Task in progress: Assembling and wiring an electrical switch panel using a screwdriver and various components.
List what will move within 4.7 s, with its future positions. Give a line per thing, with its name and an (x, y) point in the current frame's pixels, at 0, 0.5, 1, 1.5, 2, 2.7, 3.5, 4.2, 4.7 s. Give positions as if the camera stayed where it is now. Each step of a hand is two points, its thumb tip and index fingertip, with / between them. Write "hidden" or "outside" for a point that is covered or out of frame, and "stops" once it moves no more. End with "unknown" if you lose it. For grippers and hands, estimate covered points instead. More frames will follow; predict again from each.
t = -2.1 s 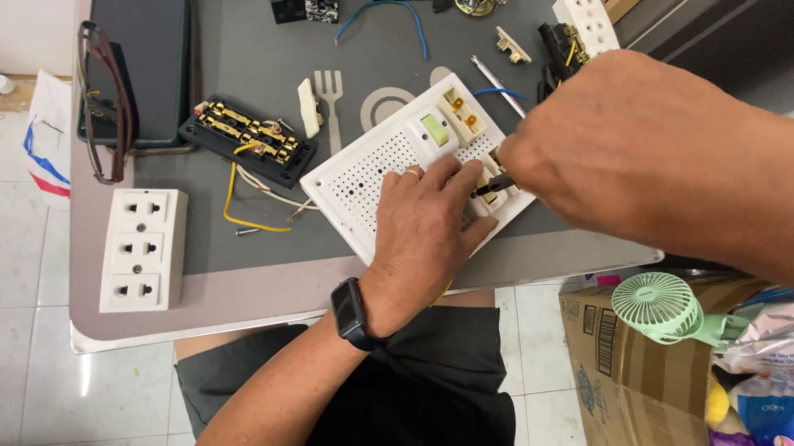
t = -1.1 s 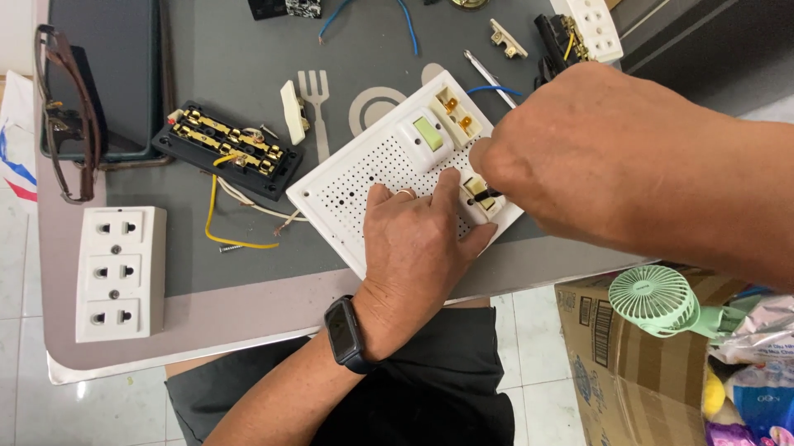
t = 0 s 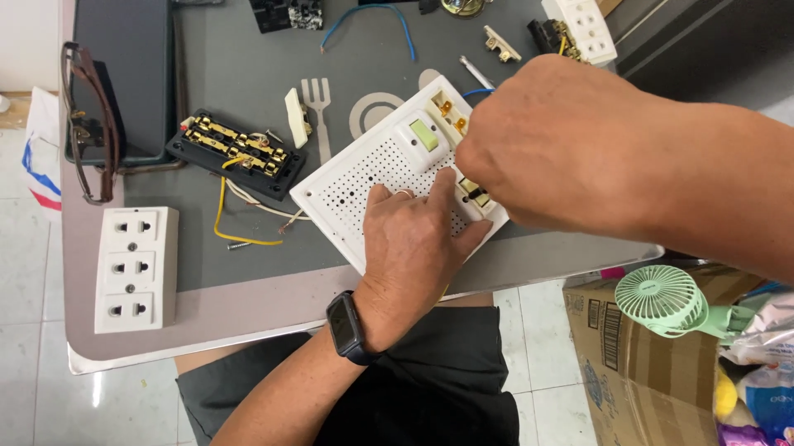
black screwdriver with blue cap: (476, 193) (532, 168) (526, 166) (510, 173) (507, 171) (495, 169) (506, 174) (498, 176) (496, 175)
right hand: (530, 168)/(534, 182) (545, 160)/(569, 160) (540, 158)/(571, 162) (539, 182)/(535, 143) (537, 170)/(546, 153) (531, 155)/(567, 160) (555, 148)/(539, 156) (516, 165)/(558, 148) (513, 154)/(566, 153)

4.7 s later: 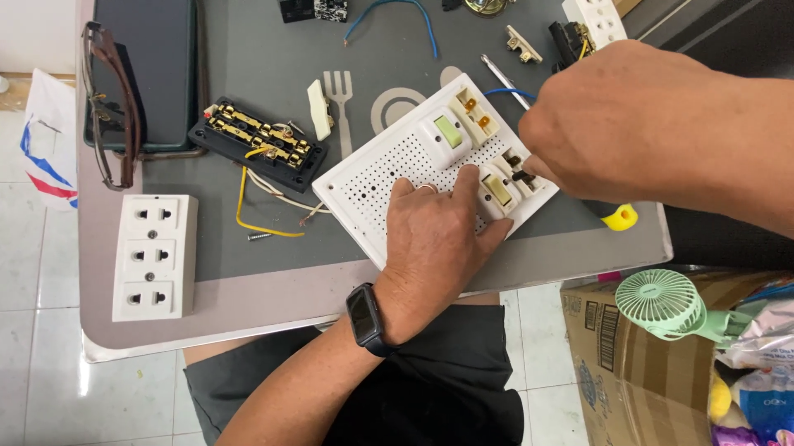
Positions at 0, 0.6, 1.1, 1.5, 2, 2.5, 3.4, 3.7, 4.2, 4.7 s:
white perforated switch panel: (433, 181) (433, 181) (434, 179) (434, 180) (436, 181) (436, 180) (434, 177) (433, 174) (435, 175) (447, 191)
black screwdriver with blue cap: (522, 175) (522, 179) (534, 173) (523, 174) (526, 175) (531, 173) (526, 174) (526, 170) (522, 169) (705, 94)
left hand: (507, 222)/(469, 171) (508, 221)/(469, 173) (508, 220)/(471, 173) (508, 221)/(473, 175) (509, 222)/(474, 176) (508, 220)/(473, 173) (506, 220)/(474, 169) (507, 219)/(474, 169) (508, 217)/(476, 169) (514, 217)/(466, 201)
right hand: (541, 155)/(595, 156) (571, 159)/(569, 167) (576, 162)/(579, 153) (560, 156)/(573, 156) (557, 152)/(572, 151) (552, 168)/(581, 147) (569, 166)/(564, 154) (566, 145)/(573, 149) (553, 134)/(566, 139) (655, 95)/(684, 82)

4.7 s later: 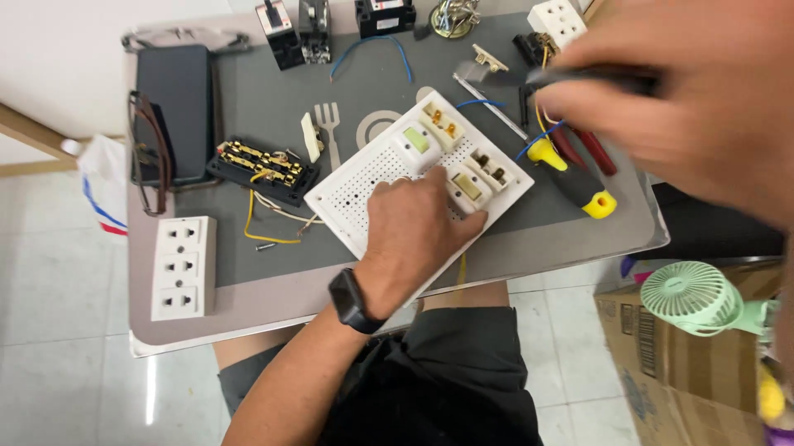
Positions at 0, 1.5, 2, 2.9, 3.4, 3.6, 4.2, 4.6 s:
white perforated switch panel: (418, 192) (442, 178) (434, 194) stops
black screwdriver with blue cap: (595, 79) (564, 197) (521, 216) (518, 191) (523, 178) (518, 171) (521, 170) (532, 160)
black socket base with brass contacts and wires: (263, 170) (263, 170) (263, 170) (263, 170) (275, 174) (270, 175) (304, 167) (402, 226)
left hand: (482, 210)/(436, 200) (519, 146)/(458, 172) (439, 126)/(399, 132) (386, 292)/(378, 267) (235, 193)/(263, 137) (233, 178)/(256, 156) (251, 189)/(295, 133) (391, 256)/(386, 192)
right hand: (553, 86)/(578, 72) (550, 198)/(539, 183) (504, 208)/(513, 189) (491, 184)/(497, 177) (499, 183)/(512, 156) (514, 186)/(518, 164) (523, 188)/(533, 172) (548, 182)/(552, 170)

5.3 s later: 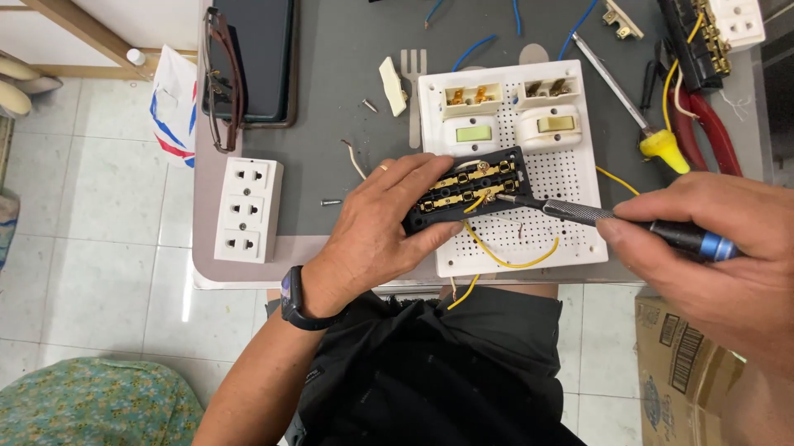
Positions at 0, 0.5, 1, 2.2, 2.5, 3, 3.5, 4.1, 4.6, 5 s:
black screwdriver with blue cap: (620, 221) (612, 224) (594, 218) (559, 200) (564, 200) (559, 194) (558, 188) (515, 197) (544, 188) (542, 181)
black socket base with brass contacts and wires: (464, 191) (468, 192) (467, 192) (460, 192) (471, 188) (474, 187) (474, 187) (480, 180) (478, 184) (475, 183)
left hand: (459, 225)/(448, 159) (464, 228)/(460, 164) (464, 223)/(461, 166) (486, 212)/(463, 169) (483, 193)/(480, 199) (485, 201)/(490, 194) (483, 199)/(488, 199) (479, 195)/(483, 202) (479, 195)/(484, 200) (481, 198)/(483, 195)
right hand: (602, 220)/(620, 214) (598, 203)/(612, 218) (577, 197)/(598, 220) (549, 211)/(584, 195) (545, 214)/(586, 194) (548, 207)/(579, 181) (518, 197)/(596, 178) (525, 199)/(478, 174) (522, 193)/(511, 158) (515, 199)/(540, 176)

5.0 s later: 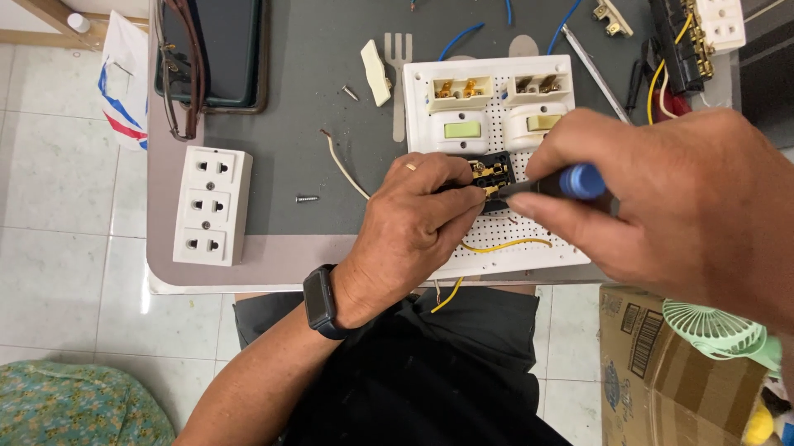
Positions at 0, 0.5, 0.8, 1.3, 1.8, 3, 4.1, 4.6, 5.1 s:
black screwdriver with blue cap: (548, 186) (567, 185) (551, 205) (547, 174) (552, 171) (672, 116) (560, 214) (551, 215) (523, 195)
black socket base with brass contacts and wires: (469, 182) (473, 180) (472, 177) (473, 179) (474, 180) (476, 192) (489, 204) (489, 204) (482, 210)
left hand: (480, 200)/(482, 197) (478, 205)/(486, 191) (479, 202)/(484, 192) (483, 199)/(486, 196) (484, 201)/(488, 193) (465, 183)/(454, 153) (478, 238)/(496, 168) (485, 237)/(490, 180) (478, 237)/(489, 179)
right hand: (520, 204)/(546, 181) (527, 186)/(571, 177) (536, 227)/(531, 196) (512, 153)/(557, 184) (515, 170)/(534, 166) (630, 121)/(722, 26) (522, 220)/(508, 180) (520, 213)/(514, 188) (532, 184)/(514, 182)

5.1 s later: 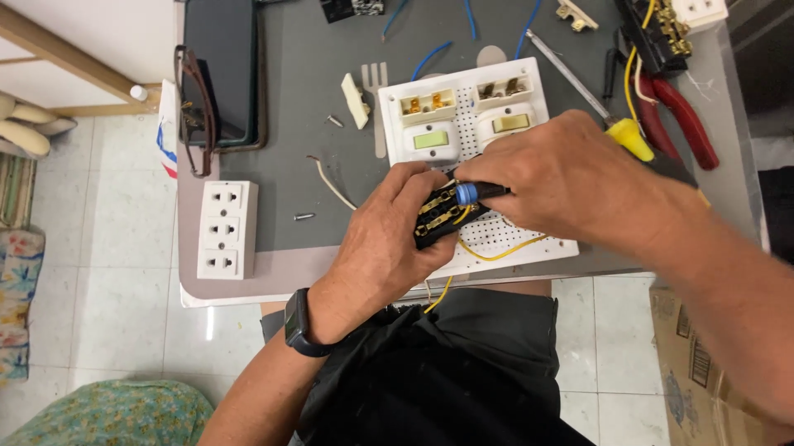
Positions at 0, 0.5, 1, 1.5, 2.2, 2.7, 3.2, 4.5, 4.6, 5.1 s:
black screwdriver with blue cap: (484, 192) (455, 218) (569, 84) (561, 167) (552, 167) (548, 167) (524, 158) (507, 159) (511, 156) (516, 144)
right hand: (492, 181)/(473, 180) (487, 167)/(480, 187) (537, 102)/(522, 92) (548, 148)/(568, 150) (536, 150)/(554, 151) (536, 152)/(556, 153) (475, 166)/(550, 144) (494, 159)/(509, 131) (482, 162)/(539, 137) (487, 152)/(543, 119)

